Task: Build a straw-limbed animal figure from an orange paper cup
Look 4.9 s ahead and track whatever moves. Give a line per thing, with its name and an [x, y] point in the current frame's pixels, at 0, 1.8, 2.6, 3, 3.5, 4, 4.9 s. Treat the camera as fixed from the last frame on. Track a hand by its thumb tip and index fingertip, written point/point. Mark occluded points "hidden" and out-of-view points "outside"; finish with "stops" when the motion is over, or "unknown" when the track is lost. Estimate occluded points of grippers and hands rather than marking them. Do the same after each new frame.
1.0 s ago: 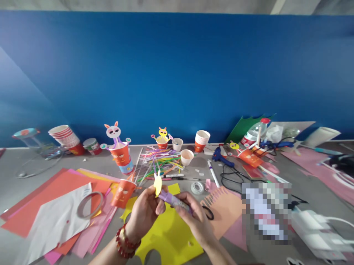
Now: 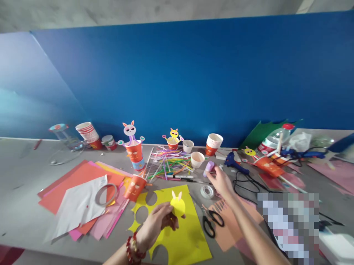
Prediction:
large white tape roll: [107, 195] hidden [173, 197] [185, 208] [185, 207] [190, 210] [174, 198]
right hand: [206, 172]/[209, 171] [190, 202]/[194, 210] [187, 208]/[177, 193] [190, 197]/[186, 194] [179, 208]/[179, 202] [184, 199]/[181, 211] [188, 211]/[188, 214]

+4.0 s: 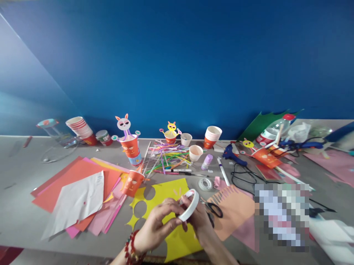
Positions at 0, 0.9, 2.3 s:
large white tape roll: [189, 205] [172, 193] [160, 187]
left hand: [183, 220]/[188, 222] [173, 205]/[177, 206] [159, 193]/[162, 191]
right hand: [182, 193]/[179, 205] [187, 205]/[186, 208] [197, 198]/[195, 200]

